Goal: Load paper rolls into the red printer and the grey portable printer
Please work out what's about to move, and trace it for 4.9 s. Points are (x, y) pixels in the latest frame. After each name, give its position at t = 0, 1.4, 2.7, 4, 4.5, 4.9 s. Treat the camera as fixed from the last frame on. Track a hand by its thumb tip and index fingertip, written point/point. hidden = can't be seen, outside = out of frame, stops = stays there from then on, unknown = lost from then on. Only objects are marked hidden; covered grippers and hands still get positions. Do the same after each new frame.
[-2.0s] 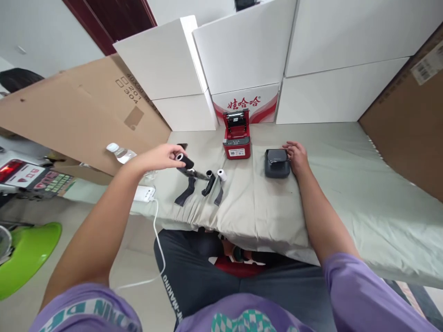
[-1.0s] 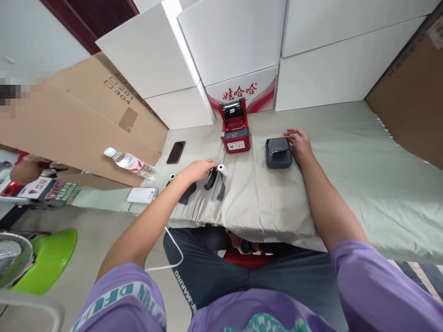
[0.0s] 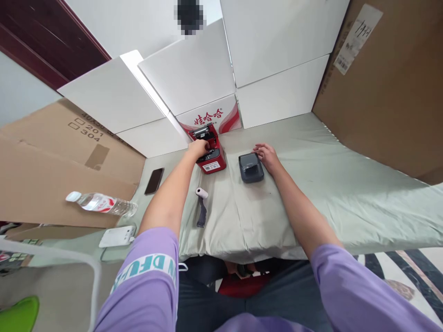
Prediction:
red printer: (210, 155) (211, 155) (211, 155) (194, 162) (203, 154) (205, 155)
left hand: (208, 153)/(209, 150) (205, 152)/(207, 151) (205, 155)/(210, 149) (193, 275)/(201, 263) (198, 310)/(208, 307) unknown
right hand: (257, 149)/(257, 146) (258, 150)/(257, 146) (258, 151)/(257, 146) (228, 162)/(222, 155) (195, 162)/(195, 160) (193, 169)/(193, 164)

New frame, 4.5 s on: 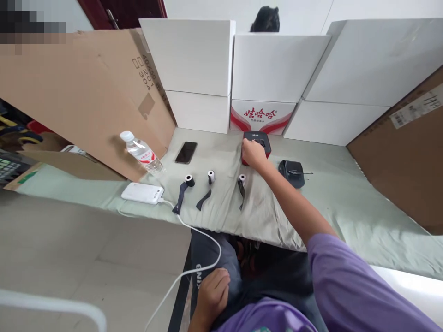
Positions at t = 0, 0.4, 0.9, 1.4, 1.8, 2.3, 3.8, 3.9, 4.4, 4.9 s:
thin black paper roll: hidden hidden hidden hidden (256, 141) (253, 143) (224, 191) stops
white roll with black strip: (242, 182) (242, 182) (242, 182) (242, 182) (242, 182) (242, 182) (253, 183) (259, 187) (279, 225) (279, 226)

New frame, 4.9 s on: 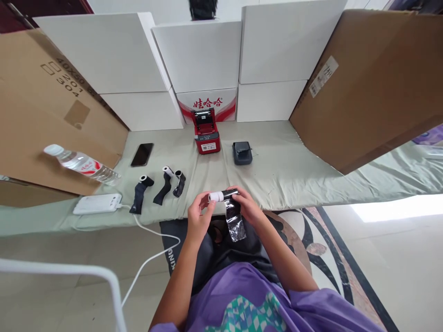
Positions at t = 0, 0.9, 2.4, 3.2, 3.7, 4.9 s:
white roll with black strip: (223, 196) (208, 167) (220, 170) (214, 173) (212, 175) (210, 179)
left hand: (213, 200)/(211, 193) (206, 162)/(204, 157) (213, 173)/(215, 164) (206, 172)/(205, 158) (200, 173)/(192, 154) (212, 181)/(207, 165)
right hand: (231, 196)/(229, 193) (211, 167)/(210, 167) (219, 166)/(217, 170) (217, 166)/(212, 167) (218, 165)/(210, 167) (216, 163)/(211, 163)

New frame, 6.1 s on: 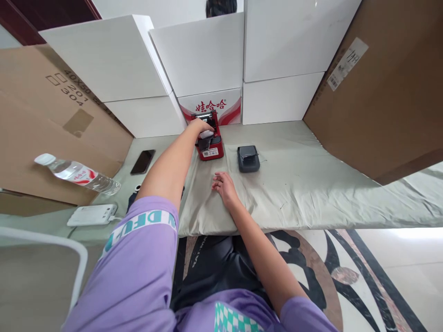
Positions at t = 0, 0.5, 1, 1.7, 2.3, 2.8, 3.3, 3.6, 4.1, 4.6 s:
right hand: (219, 174)/(217, 175) (220, 174)/(216, 175) (218, 175)/(216, 176) (216, 175)/(216, 177) (216, 176)/(216, 178) (215, 177)/(215, 178) (210, 184)/(211, 183) (211, 186)/(211, 184) (264, 158)/(266, 152) (241, 163)/(259, 147)

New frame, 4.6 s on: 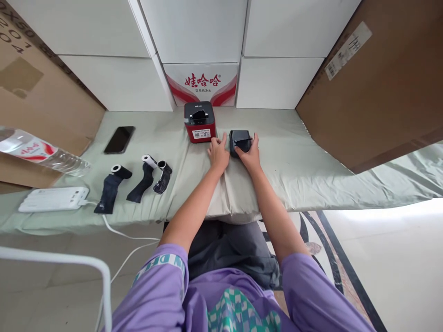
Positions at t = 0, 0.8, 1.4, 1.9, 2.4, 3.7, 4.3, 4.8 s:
paper roll with glossy black strip: hidden hidden hidden hidden hidden (237, 143) (237, 141) (244, 120)
left hand: (222, 151)/(225, 134) (222, 150)/(230, 141) (222, 150)/(230, 142) (225, 147)/(231, 143) (224, 149)/(231, 140) (225, 144)/(229, 129) (225, 144)/(225, 132) (224, 143)/(224, 132)
right hand: (234, 147)/(254, 132) (235, 148)/(255, 131) (235, 147)/(254, 131) (235, 148)/(252, 133) (236, 148)/(248, 136) (252, 139)/(246, 135) (235, 142)/(237, 140) (243, 121)/(246, 116)

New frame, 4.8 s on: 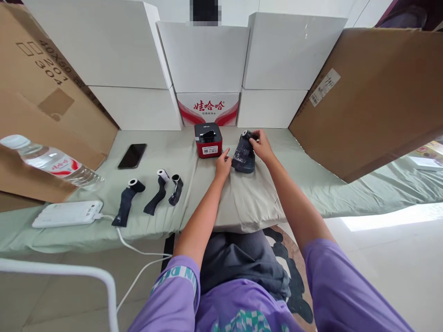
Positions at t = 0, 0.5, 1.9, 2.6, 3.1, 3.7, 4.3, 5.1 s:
thick black paper roll: (133, 189) (133, 189) (233, 150) (251, 151) (246, 153) (246, 153) hidden hidden
paper roll with glossy black strip: (248, 138) (197, 159) (194, 171) stops
right hand: (247, 139)/(249, 135) (190, 157)/(192, 155) (236, 147)/(233, 144) (249, 153)/(251, 146) (247, 154)/(248, 144) (253, 147)/(257, 139) (251, 151)/(253, 143) (247, 154)/(250, 144)

